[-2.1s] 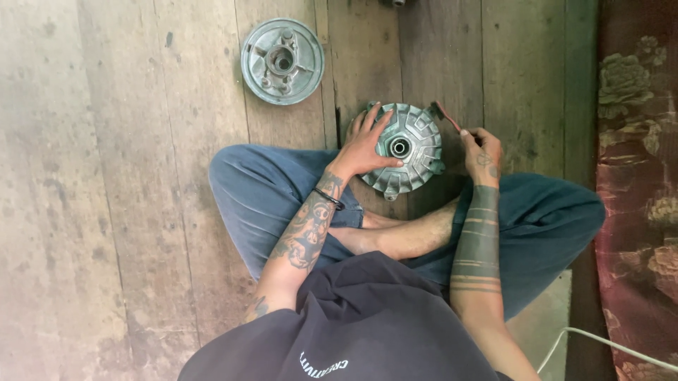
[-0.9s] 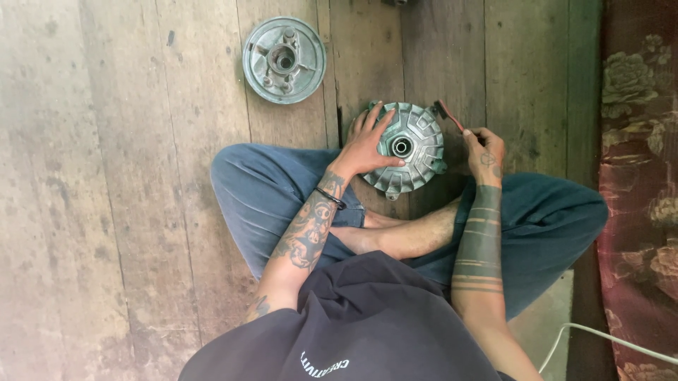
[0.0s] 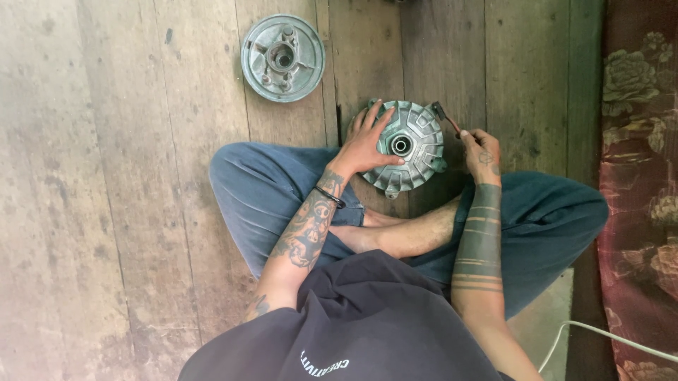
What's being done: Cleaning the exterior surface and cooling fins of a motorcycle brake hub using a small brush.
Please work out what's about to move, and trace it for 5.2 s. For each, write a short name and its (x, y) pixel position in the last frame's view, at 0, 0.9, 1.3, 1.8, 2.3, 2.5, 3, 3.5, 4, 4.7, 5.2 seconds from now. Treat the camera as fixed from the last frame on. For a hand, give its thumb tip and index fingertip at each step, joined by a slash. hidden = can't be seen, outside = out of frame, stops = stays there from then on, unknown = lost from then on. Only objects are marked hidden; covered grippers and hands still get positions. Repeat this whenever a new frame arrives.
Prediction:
finned silver brake hub cover: (399, 146) (399, 146) (399, 145) (399, 146) (397, 145) (397, 144) (398, 146) (402, 148) (399, 146) (403, 144) (418, 135)
small red-handled brush: (450, 121) (453, 119) (454, 117) (448, 123) (454, 116) (450, 116) (468, 110) (472, 104) (444, 105) (456, 105) (491, 118)
left hand: (405, 161)/(392, 108) (405, 162)/(392, 108) (405, 161)/(392, 108) (405, 162)/(392, 108) (403, 162)/(391, 108) (403, 160)/(391, 107) (402, 161)/(392, 108) (385, 123)/(367, 96) (383, 125)/(365, 113) (386, 133)/(370, 112) (407, 156)/(387, 112)
right hand: (465, 133)/(461, 138) (468, 131)/(465, 134) (466, 132)/(469, 127) (464, 133)/(468, 129) (468, 130)/(472, 128) (468, 128)/(472, 128) (480, 127)/(482, 128) (479, 123)/(480, 124) (448, 123)/(457, 124) (459, 121)/(453, 125) (492, 135)/(471, 148)

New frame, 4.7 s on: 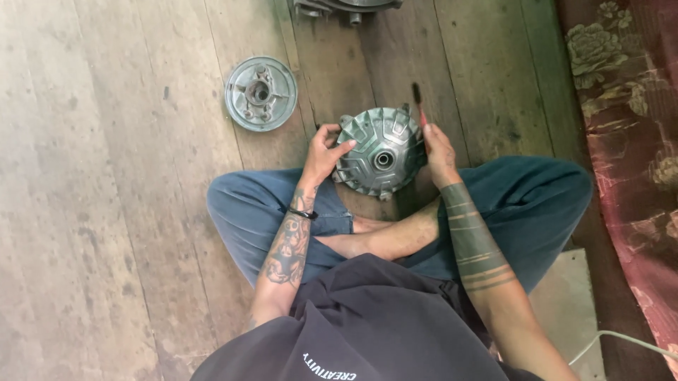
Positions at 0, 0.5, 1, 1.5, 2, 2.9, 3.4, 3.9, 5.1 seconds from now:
finned silver brake hub cover: (378, 152) (379, 139) (374, 134) (371, 147) (355, 154) (354, 146) (359, 147) (364, 150) (382, 155)
small red-handled brush: (421, 110) (442, 114) (474, 107) (449, 120) (382, 160) (393, 170) (394, 158) (397, 132) (427, 113)
left hand: (359, 144)/(345, 129) (373, 159)/(349, 124) (379, 155)/(365, 129) (373, 170)/(360, 139) (352, 162)/(347, 119) (359, 152)/(344, 97) (367, 152)/(343, 103) (372, 149)/(355, 109) (400, 186)/(384, 127)
right hand: (423, 124)/(424, 129) (444, 128)/(431, 144) (472, 118)/(456, 123) (460, 124)/(444, 129) (395, 158)/(401, 172) (399, 169)/(402, 166) (404, 150)/(411, 149) (411, 136)/(415, 145) (435, 123)/(442, 129)

